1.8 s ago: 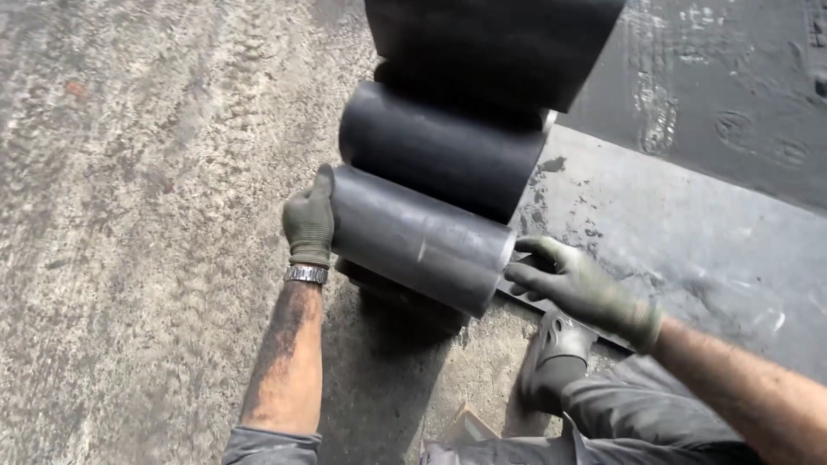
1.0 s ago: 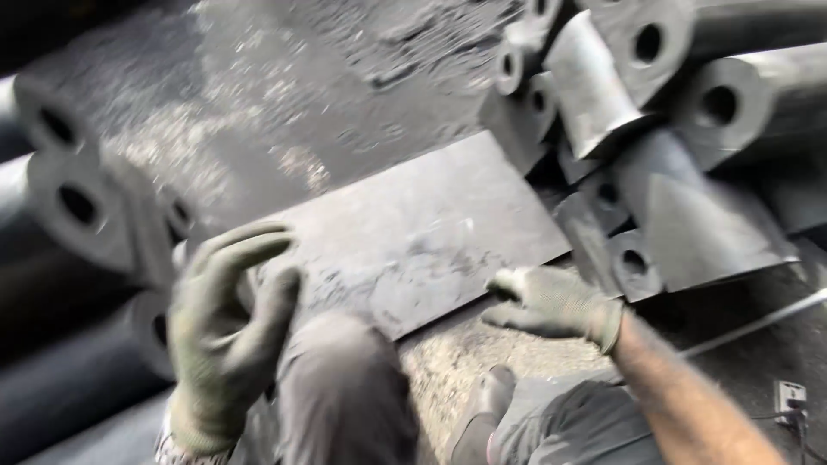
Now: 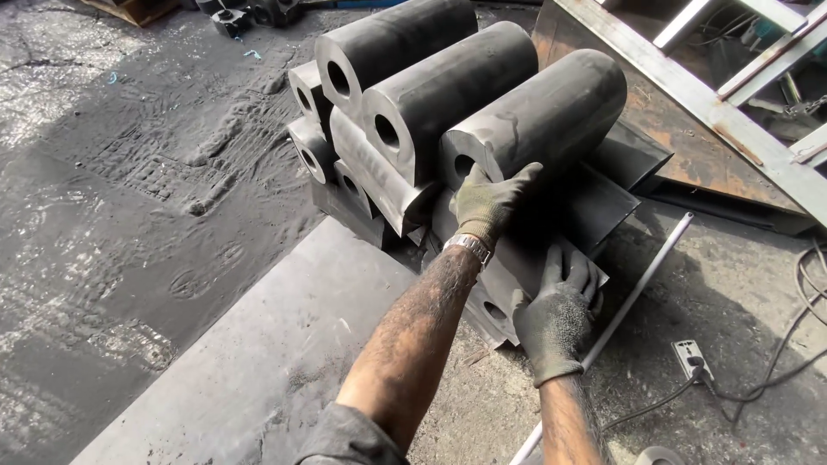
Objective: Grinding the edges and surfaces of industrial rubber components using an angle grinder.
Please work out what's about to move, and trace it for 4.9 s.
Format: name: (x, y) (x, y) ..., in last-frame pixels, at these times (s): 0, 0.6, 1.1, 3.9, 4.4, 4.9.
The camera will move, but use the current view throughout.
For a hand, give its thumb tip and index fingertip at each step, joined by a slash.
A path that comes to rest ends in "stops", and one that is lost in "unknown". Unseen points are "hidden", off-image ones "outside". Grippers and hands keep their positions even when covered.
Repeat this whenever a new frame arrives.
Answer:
dull gray rubber block with bore: (536, 123) (462, 252) outside (363, 353) stops
left hand: (539, 166)/(484, 154) (423, 314)/(403, 282) (312, 455)/(286, 462) outside outside outside
right hand: (512, 297)/(557, 251) (542, 272)/(555, 260) (412, 307)/(416, 316) unknown

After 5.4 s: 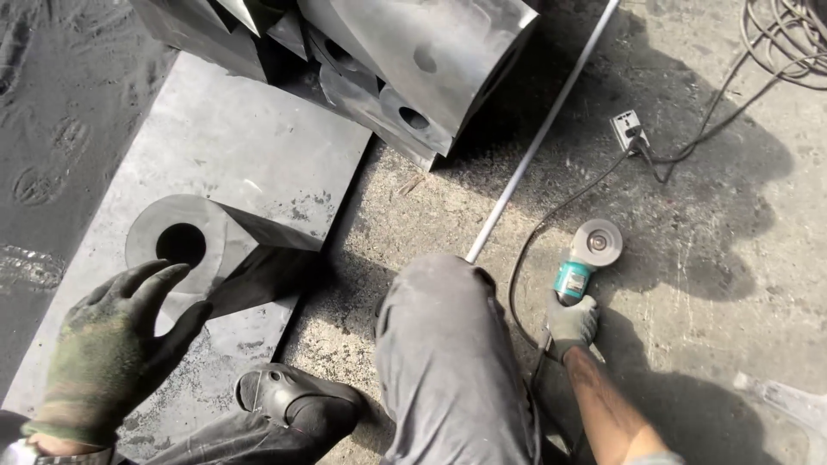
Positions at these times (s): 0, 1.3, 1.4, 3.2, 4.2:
dull gray rubber block with bore: (217, 258) (212, 313) (168, 351) stops
teal angle grinder with green disc: (578, 273) (531, 253) (471, 276) (373, 354) (291, 401)
left hand: (205, 312)/(182, 266) (299, 299)/(270, 293) (307, 318)/(289, 314) unknown
right hand: (546, 291)/(580, 301) (524, 239)/(485, 224) (473, 286)/(433, 258) (382, 385)/(398, 365) (345, 414)/(363, 395)

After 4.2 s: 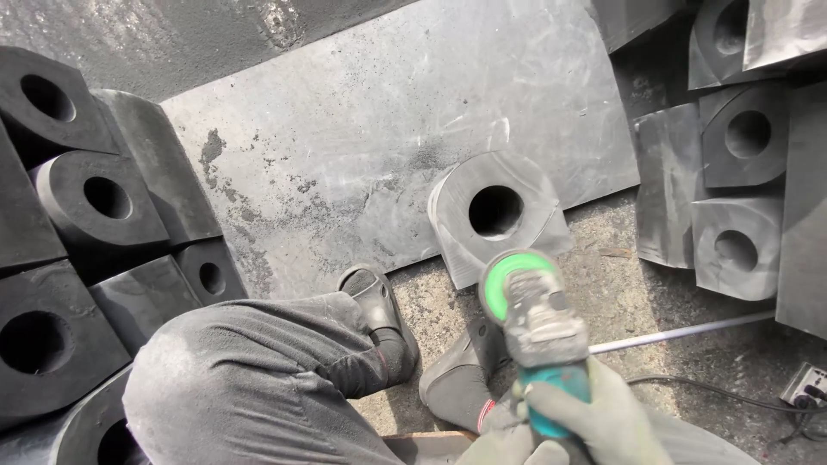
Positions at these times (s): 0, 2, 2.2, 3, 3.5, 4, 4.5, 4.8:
teal angle grinder with green disc: (548, 359) (569, 356) (545, 374) (552, 373) (577, 350) (588, 323) (569, 346) (571, 340)
left hand: (575, 436)/(595, 410) (541, 442)/(548, 424) outside (547, 455)/(560, 437) (554, 458)/(560, 443) (570, 425)/(569, 417) (568, 441)/(572, 433) (549, 445)/(554, 435)
right hand: (539, 387)/(539, 370) (555, 379)/(552, 369) (541, 395)/(540, 373) (543, 400)/(535, 383) (562, 366)/(555, 362) (571, 339)/(554, 338) (551, 372)/(547, 363) (552, 361)/(544, 355)

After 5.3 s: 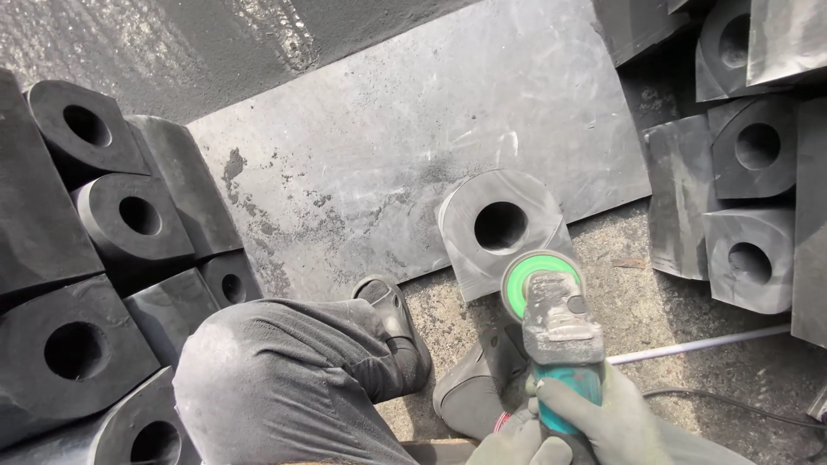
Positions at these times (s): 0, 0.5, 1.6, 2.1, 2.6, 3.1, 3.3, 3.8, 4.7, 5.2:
dull gray rubber block with bore: (500, 232) (500, 232) (500, 232) (507, 229) (463, 239) (471, 274) stops
teal angle grinder with green disc: (565, 359) (571, 351) (578, 346) (678, 341) (658, 343) (588, 352) (548, 347) (539, 336) (522, 331) (486, 358)
left hand: (561, 455)/(556, 443) (567, 444)/(562, 435) outside (503, 219)/(487, 158) (441, 230)/(411, 231) (459, 334)/(477, 355) (543, 464)/(534, 451) (544, 440)/(537, 414) (534, 422)/(533, 391) (532, 428)/(529, 400)
right hand: (543, 383)/(548, 374) (547, 384)/(552, 372) (567, 370)/(560, 365) (673, 343)/(644, 322) (641, 338)/(633, 323) (576, 356)/(563, 343) (536, 347)/(528, 345) (522, 329)/(517, 335) (503, 329)/(501, 331) (467, 378)/(480, 369)

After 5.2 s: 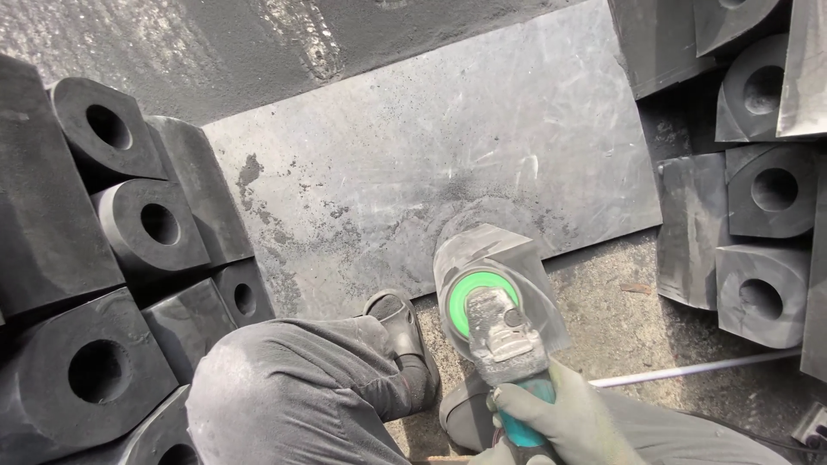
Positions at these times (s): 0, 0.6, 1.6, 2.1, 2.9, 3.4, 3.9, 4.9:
dull gray rubber block with bore: (498, 287) (498, 287) (498, 287) (498, 287) (507, 242) (500, 242) (508, 244) (507, 257)
teal angle grinder with green disc: (512, 368) (544, 343) (509, 369) (549, 353) (683, 386) (682, 385) (669, 380) (612, 367)
left hand: (561, 439)/(551, 411) (548, 450)/(549, 412) (557, 443)/(545, 430) outside (512, 280)/(543, 241) (504, 296)/(530, 261) (523, 313)/(544, 258) (474, 192)/(467, 183)
right hand: (497, 388)/(505, 378) (526, 345)/(524, 352) (491, 388)/(500, 374) (540, 364)/(529, 368) (711, 376)/(663, 347) (706, 375)/(661, 350) (689, 365)/(649, 346) (608, 355)/(585, 343)

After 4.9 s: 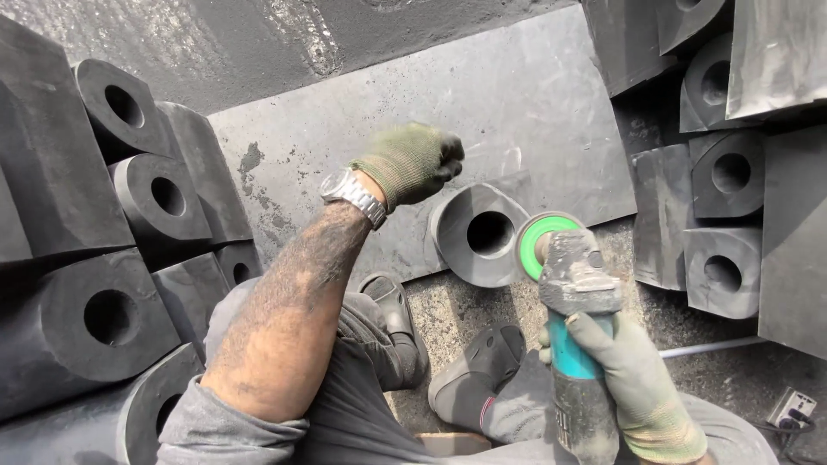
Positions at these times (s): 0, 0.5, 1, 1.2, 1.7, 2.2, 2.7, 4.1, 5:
teal angle grinder with green disc: (578, 329) (553, 308) (539, 300) (512, 308) (521, 304) (566, 300) (548, 296) (512, 328) (525, 330)
left hand: (453, 170)/(447, 163) (471, 194)/(478, 188) (452, 196)/(475, 199) (454, 204)/(473, 200) (450, 189)/(475, 195) stops
right hand: (573, 316)/(554, 310) (547, 297)/(537, 304) (528, 289)/(520, 303) (496, 306)/(498, 313) (509, 296)/(502, 306) (561, 287)/(550, 289) (539, 285)/(528, 287) (497, 335)/(506, 340) (513, 337)/(512, 342)

